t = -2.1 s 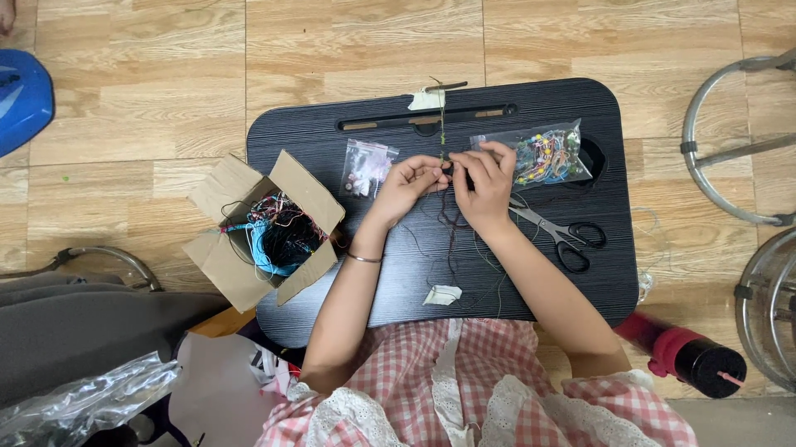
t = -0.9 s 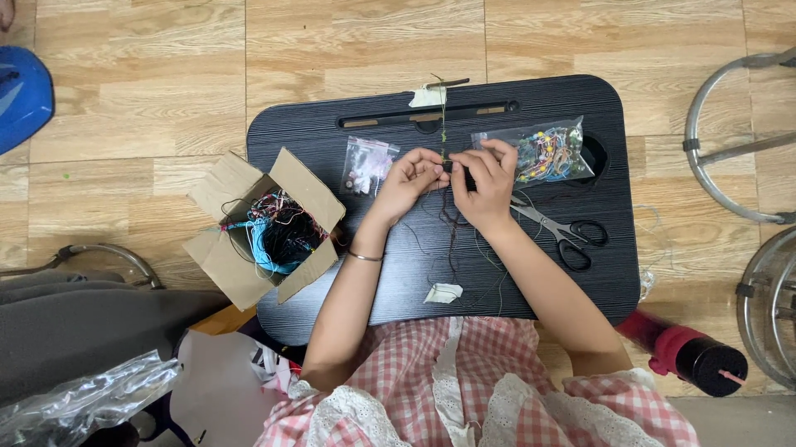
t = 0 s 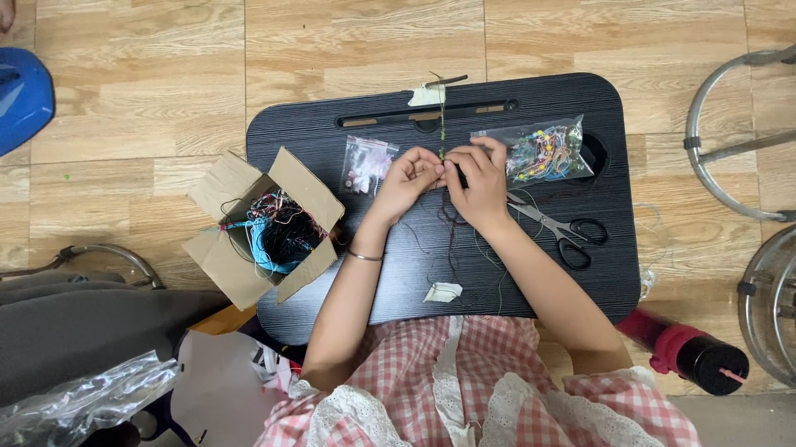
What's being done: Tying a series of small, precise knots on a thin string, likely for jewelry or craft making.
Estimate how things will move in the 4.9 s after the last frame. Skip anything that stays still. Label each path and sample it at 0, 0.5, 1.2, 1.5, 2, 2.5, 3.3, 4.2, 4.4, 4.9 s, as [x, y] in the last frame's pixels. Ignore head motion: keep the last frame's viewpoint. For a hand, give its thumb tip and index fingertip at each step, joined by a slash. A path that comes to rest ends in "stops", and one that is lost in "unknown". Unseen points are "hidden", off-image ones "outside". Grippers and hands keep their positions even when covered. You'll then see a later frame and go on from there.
right hand: [449, 159]/[447, 160] [450, 159]/[448, 160] [450, 159]/[449, 158] [448, 160]/[449, 159] [453, 159]/[453, 158] [455, 157]/[456, 159] [457, 168]/[452, 175] [523, 390]/[501, 394] [449, 422]/[412, 416] [449, 171]/[444, 144]

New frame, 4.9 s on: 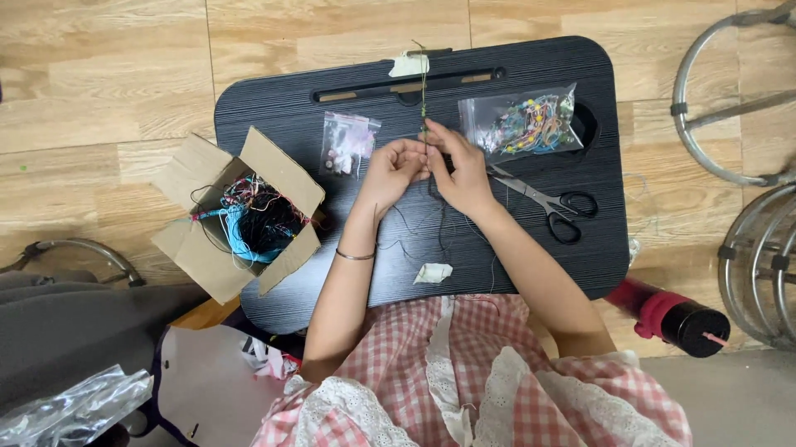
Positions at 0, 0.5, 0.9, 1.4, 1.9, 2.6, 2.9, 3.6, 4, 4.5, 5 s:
right hand: [433, 150]/[427, 122] [433, 143]/[427, 138] [440, 139]/[433, 133] [439, 140]/[432, 135] [430, 143]/[430, 137] [437, 141]/[433, 143] [440, 141]/[436, 146] [444, 140]/[435, 141] [437, 143]/[433, 138] [432, 144]/[434, 129] [434, 144]/[434, 129]

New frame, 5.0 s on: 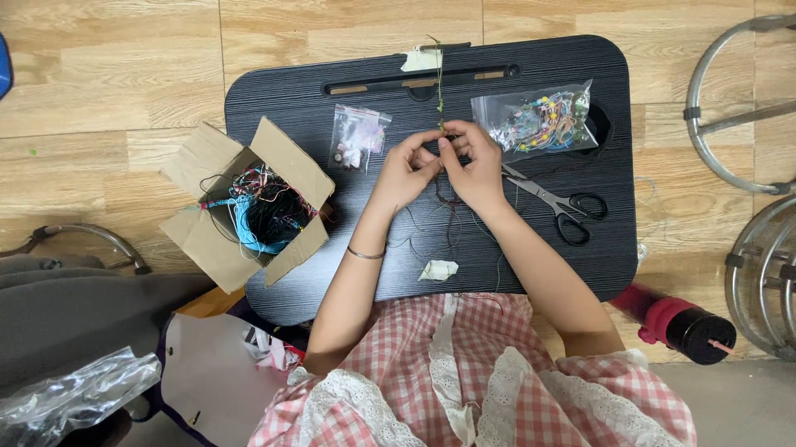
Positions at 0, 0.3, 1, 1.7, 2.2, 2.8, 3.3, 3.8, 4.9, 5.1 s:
left hand: [441, 165]/[442, 134] [439, 160]/[444, 134] [440, 156]/[445, 139] [428, 148]/[435, 138] [434, 146]/[436, 141] [436, 148]/[440, 141] [431, 146]/[439, 149] [444, 158]/[449, 165] [435, 157]/[438, 159] [438, 156]/[440, 161]
right hand: [445, 139]/[445, 125] [457, 134]/[447, 126] [455, 136]/[446, 130] [450, 140]/[446, 135] [448, 143]/[449, 138] [455, 141]/[451, 132] [452, 139]/[449, 134] [463, 133]/[457, 134] [452, 148]/[442, 140] [449, 149]/[444, 146]

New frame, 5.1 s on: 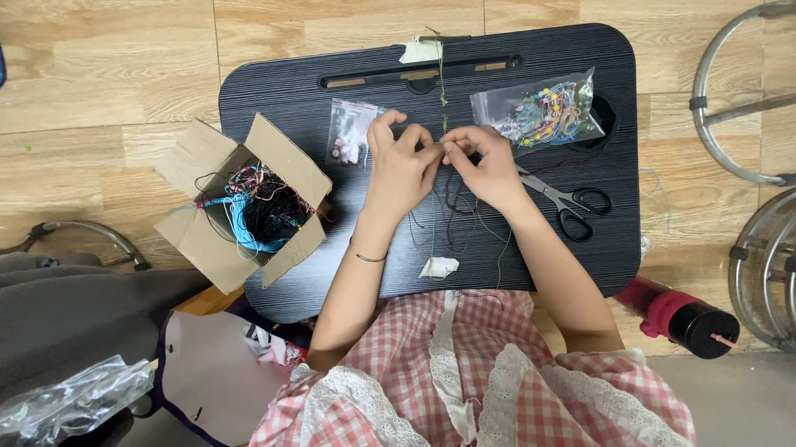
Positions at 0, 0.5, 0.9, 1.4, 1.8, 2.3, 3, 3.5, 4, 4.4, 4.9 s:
left hand: [437, 151]/[439, 155] [437, 151]/[437, 157] [436, 154]/[436, 160] [426, 148]/[426, 155] [420, 156]/[423, 162] [434, 164]/[432, 172] [441, 170]/[441, 180] [438, 155]/[443, 146] [439, 138]/[438, 134] [430, 133]/[435, 132] [430, 136]/[436, 129]
right hand: [449, 143]/[443, 141] [490, 138]/[494, 152] [490, 132]/[499, 165] [529, 150]/[515, 156] [537, 123]/[586, 74] [535, 108]/[556, 88] [449, 135]/[442, 128] [444, 142]/[443, 141] [440, 144]/[440, 143] [446, 134]/[444, 134] [451, 119]/[448, 116]

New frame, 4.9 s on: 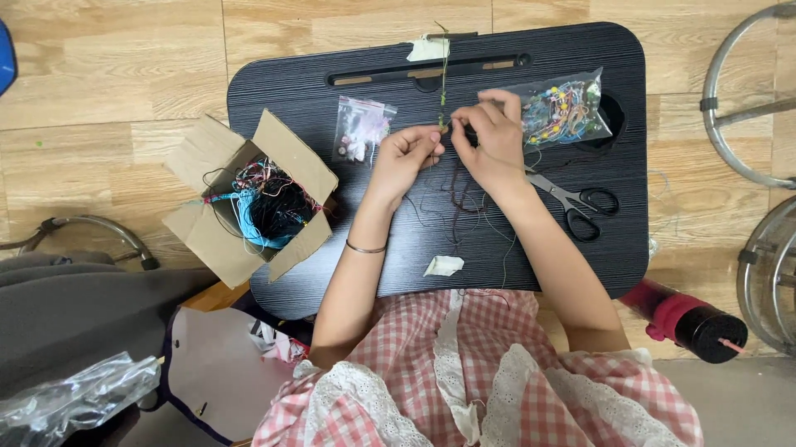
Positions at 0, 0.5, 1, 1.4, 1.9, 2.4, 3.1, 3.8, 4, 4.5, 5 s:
right hand: [459, 118]/[455, 115] [461, 105]/[459, 104] [470, 116]/[467, 123] [533, 209]/[527, 208] [513, 175]/[511, 146] [452, 127]/[453, 127] [457, 133]/[458, 130] [449, 151]/[446, 149] [448, 152]/[445, 151] [447, 154]/[442, 153] [456, 140]/[454, 132]

